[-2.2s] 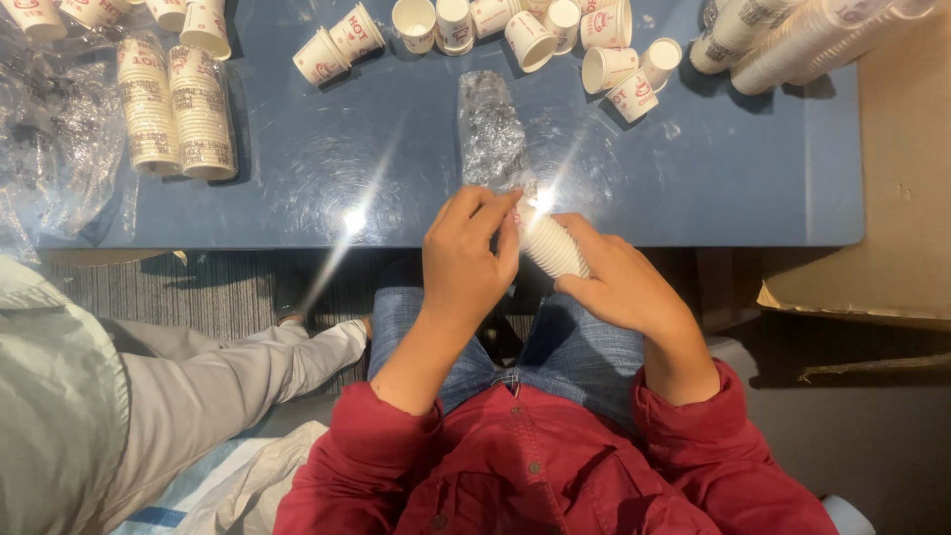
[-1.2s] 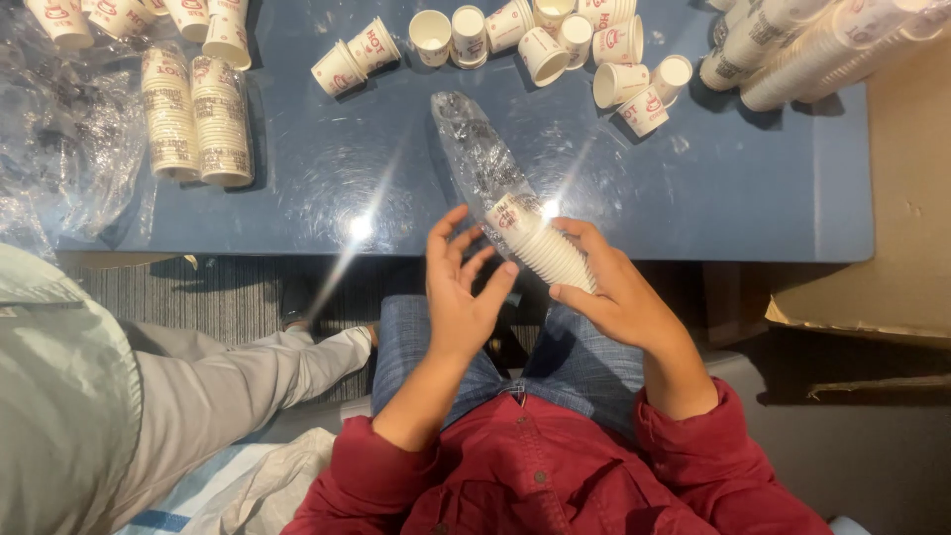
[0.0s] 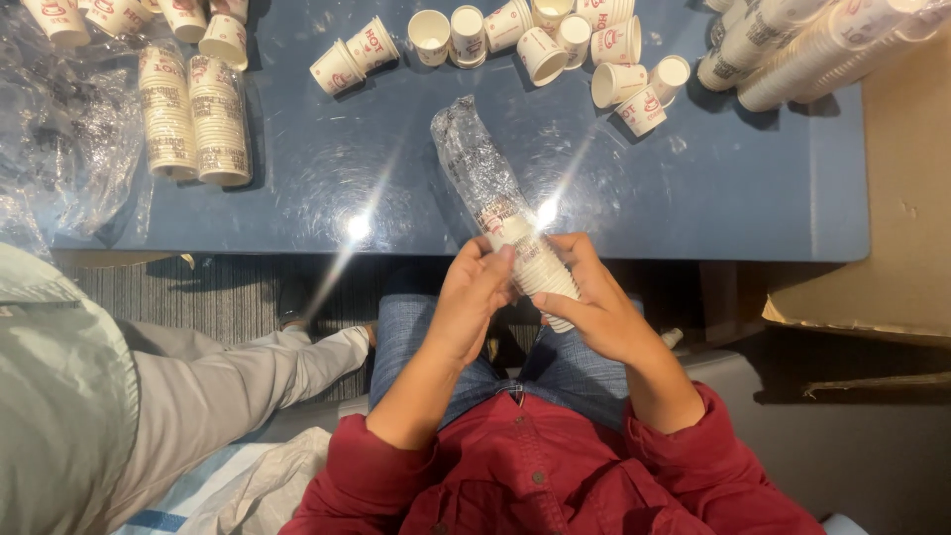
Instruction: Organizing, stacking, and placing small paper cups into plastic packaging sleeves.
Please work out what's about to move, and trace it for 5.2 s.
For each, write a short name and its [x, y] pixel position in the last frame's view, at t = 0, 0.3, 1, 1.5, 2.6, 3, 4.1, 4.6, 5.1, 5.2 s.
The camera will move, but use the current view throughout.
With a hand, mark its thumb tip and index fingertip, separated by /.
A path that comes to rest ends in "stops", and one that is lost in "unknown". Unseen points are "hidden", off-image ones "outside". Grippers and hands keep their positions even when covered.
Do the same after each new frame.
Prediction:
stack of nested paper cups: [535, 267] [524, 250] [523, 239] [536, 237] [498, 223] [488, 214] [481, 213] [516, 229] [431, 202] [387, 194]
clear printed plastic sleeve: [483, 178] [482, 182] [502, 185] [519, 198] [506, 229] [503, 229] [481, 214] [514, 224] [434, 196] [389, 187]
left hand: [508, 253]/[512, 236] [523, 258]/[520, 234] [546, 281]/[528, 247] [513, 256]/[485, 221] [537, 271]/[516, 224] [522, 261]/[520, 229] [506, 261]/[512, 229] [536, 288]/[532, 238] [463, 279]/[445, 237] [428, 273]/[400, 229]
right hand: [540, 300]/[541, 248] [533, 288]/[547, 225] [536, 272]/[551, 215] [550, 267]/[558, 231] [543, 258]/[570, 269] [536, 261]/[565, 247] [532, 299]/[543, 261] [532, 271]/[561, 255] [477, 273]/[488, 244] [442, 261]/[449, 232]

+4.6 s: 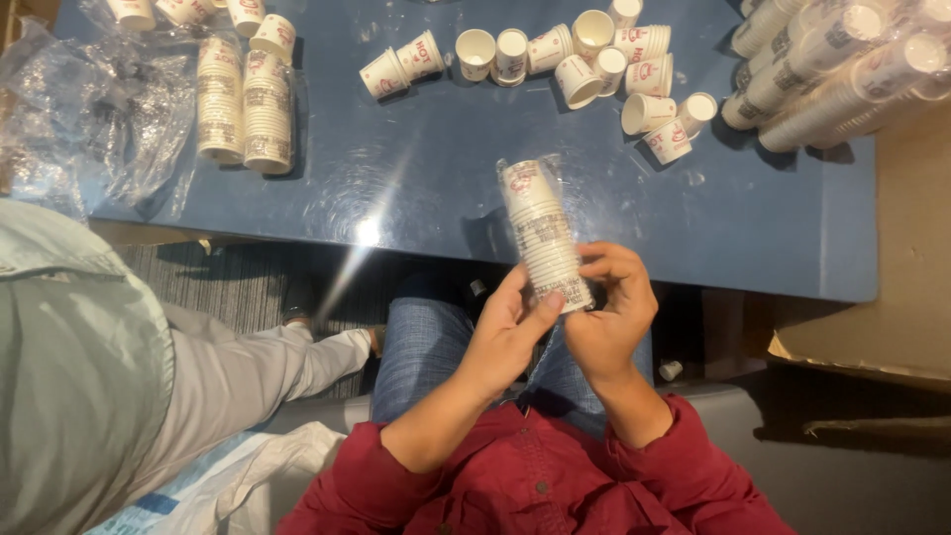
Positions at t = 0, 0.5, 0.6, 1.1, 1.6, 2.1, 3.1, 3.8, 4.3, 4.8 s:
stack of nested paper cups: [544, 238] [467, 204] [427, 192] [274, 75] [267, 68] [276, 72] stops
clear printed plastic sleeve: [542, 233] [470, 198] [430, 186] [278, 71] [271, 67] [279, 70] stops
small white paper cup with red print: [383, 76] [383, 76] [383, 76] [383, 76] [383, 76] [383, 76] [408, 84] [427, 89] [460, 103] [453, 89]
small white paper cup with red print: [421, 56] [421, 56] [421, 56] [421, 56] [421, 56] [421, 56] [421, 56] [447, 66] [488, 76] [529, 61]
left hand: [557, 297]/[555, 250] [490, 281]/[476, 240] [456, 271]/[434, 227] [312, 148]/[285, 129] [305, 144]/[277, 116] [341, 142]/[316, 115] [428, 79]/[406, 42] [442, 90]/[430, 59] [476, 109]/[474, 73] [461, 99]/[459, 60]
right hand: [553, 281]/[583, 267] [501, 277]/[515, 250] [469, 263]/[479, 235] [319, 134]/[319, 120] [314, 143]/[299, 121] [409, 201]/[399, 160] [529, 151]/[544, 120] [532, 149]/[545, 119] [493, 134]/[491, 90] [531, 112]/[543, 82]

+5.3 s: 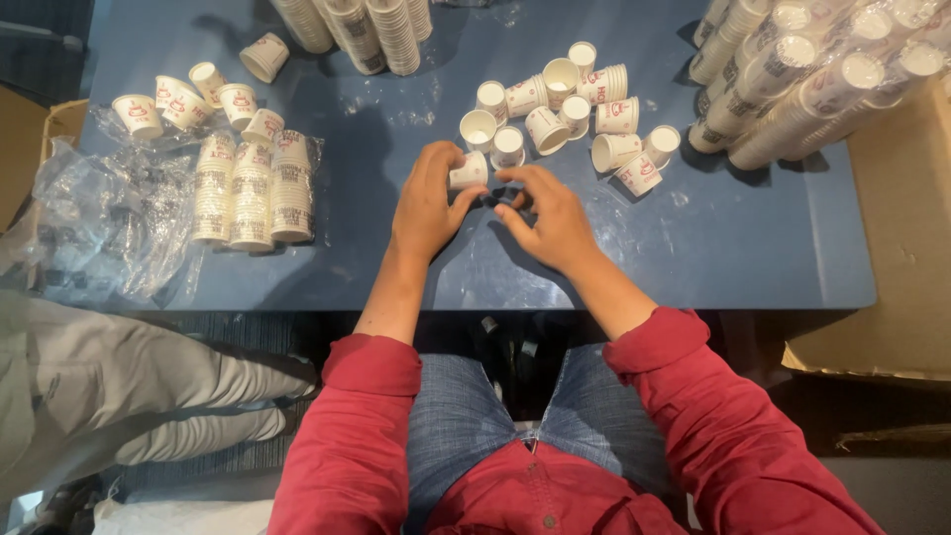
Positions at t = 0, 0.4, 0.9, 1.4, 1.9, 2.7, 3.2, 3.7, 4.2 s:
small white paper cup with red print: [468, 171] [469, 174] [483, 175] [485, 175] [522, 158] [545, 200] [530, 219] [531, 224] [530, 241]
left hand: [485, 192]/[459, 158] [486, 190]/[460, 155] [482, 195]/[475, 152] [489, 201]/[468, 144] [488, 193]/[464, 152] [520, 209]/[510, 186] [514, 219]/[515, 197] [514, 224]/[518, 199] [519, 243]/[526, 231]
right hand: [499, 213]/[501, 176] [496, 221]/[493, 184] [486, 233]/[469, 188] [480, 240]/[471, 185] [506, 210]/[521, 154] [543, 217]/[547, 175] [544, 223]/[537, 190] [544, 230]/[542, 204] [543, 248]/[542, 236]

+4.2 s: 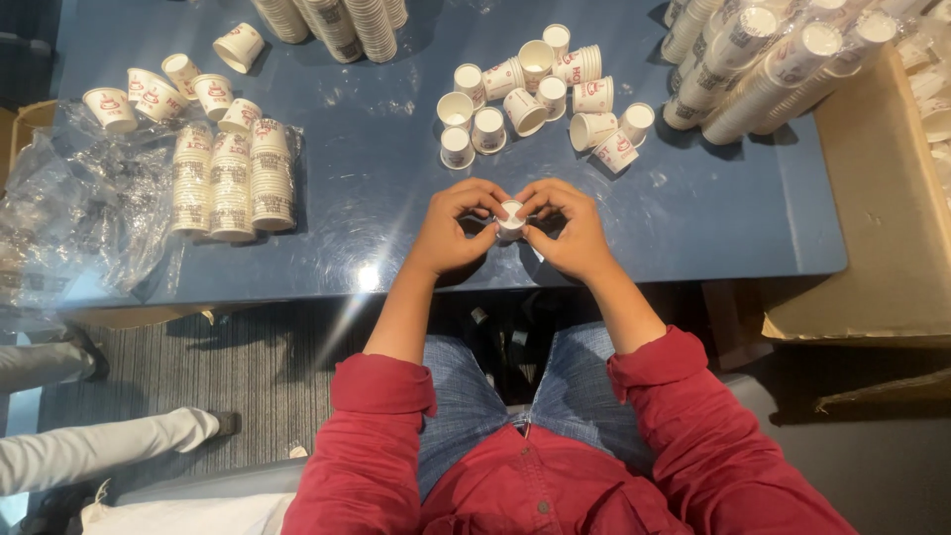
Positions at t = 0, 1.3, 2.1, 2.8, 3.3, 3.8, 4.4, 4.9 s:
small white paper cup with red print: [456, 147] [456, 147] [497, 184] [527, 192] [518, 194] [514, 210] [511, 219] [510, 223]
left hand: [499, 224]/[506, 211] [480, 188]/[437, 128] [496, 198]/[474, 166] [518, 248]/[495, 154] [502, 215]/[499, 178] [503, 223]/[505, 185] [499, 227]/[498, 213] [496, 231]/[494, 223]
right hand: [523, 228]/[522, 216] [520, 219]/[499, 177] [520, 211]/[513, 173] [525, 213]/[533, 164] [524, 212]/[528, 176] [527, 218]/[523, 194] [525, 224]/[522, 208] [527, 227]/[523, 220]

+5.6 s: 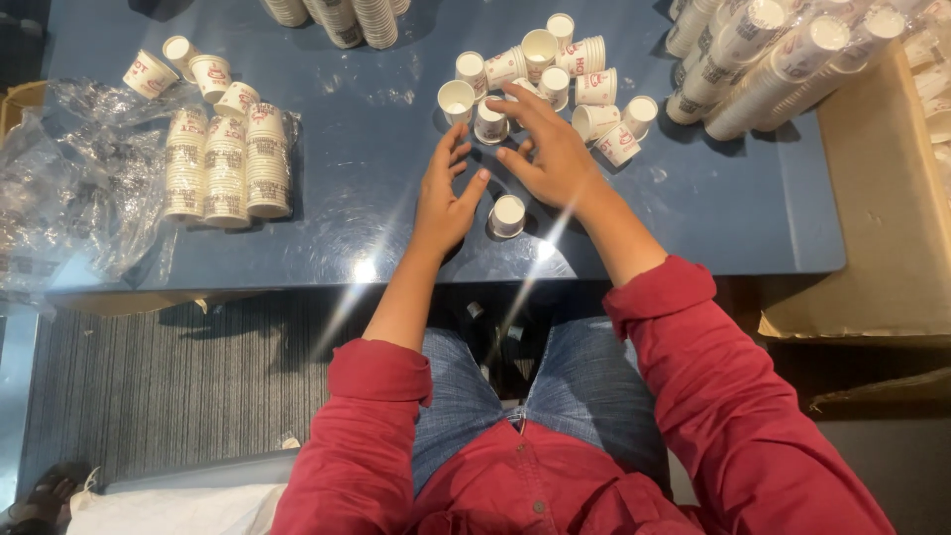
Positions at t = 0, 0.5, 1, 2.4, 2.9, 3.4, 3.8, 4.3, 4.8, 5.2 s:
small white paper cup with red print: [492, 119] [495, 142] [496, 148] [528, 133] [516, 156] [512, 160] [506, 167] [515, 178] [507, 194] [507, 198]
left hand: [486, 173]/[461, 123] [491, 165]/[477, 122] [506, 172]/[490, 135] [488, 147]/[481, 138] [518, 185]/[501, 146] [500, 179]/[494, 156] [509, 189]/[504, 150] [507, 198]/[507, 156] [496, 207]/[501, 186] [497, 212]/[499, 192]
right hand: [501, 156]/[489, 102] [503, 160]/[497, 117] [502, 165]/[501, 122] [531, 139]/[546, 106] [521, 170]/[539, 137] [525, 170]/[535, 138] [524, 174]/[531, 150] [525, 198]/[534, 165] [516, 208]/[522, 179] [517, 210]/[519, 184]

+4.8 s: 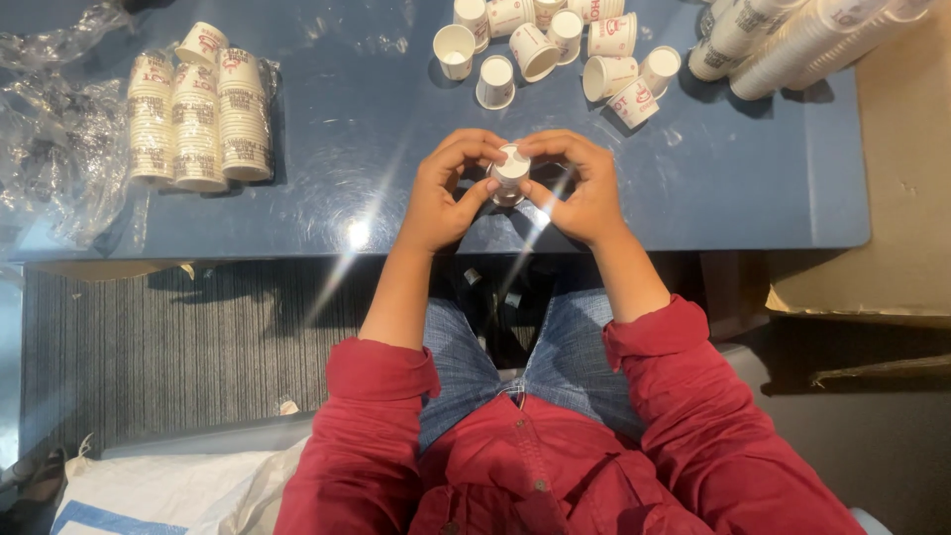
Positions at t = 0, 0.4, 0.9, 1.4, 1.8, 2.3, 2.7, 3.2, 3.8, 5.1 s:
small white paper cup with red print: [495, 82] [495, 82] [495, 82] [495, 82] [495, 82] [493, 104] [520, 100] [520, 107] [530, 133] [516, 160]
left hand: [497, 182]/[503, 160] [499, 188]/[501, 166] [500, 196]/[502, 178] [470, 142]/[456, 101] [490, 137]/[475, 77] [496, 123]/[482, 82] [506, 135]/[499, 83] [509, 137]/[506, 91] [522, 170]/[512, 128] [508, 176]/[506, 136]
right hand: [519, 184]/[526, 152] [520, 186]/[523, 158] [529, 192]/[526, 177] [556, 157]/[548, 98] [525, 135]/[521, 86] [517, 141]/[515, 90] [531, 114]/[537, 75] [538, 119]/[545, 94] [538, 157]/[548, 101] [532, 176]/[537, 144]

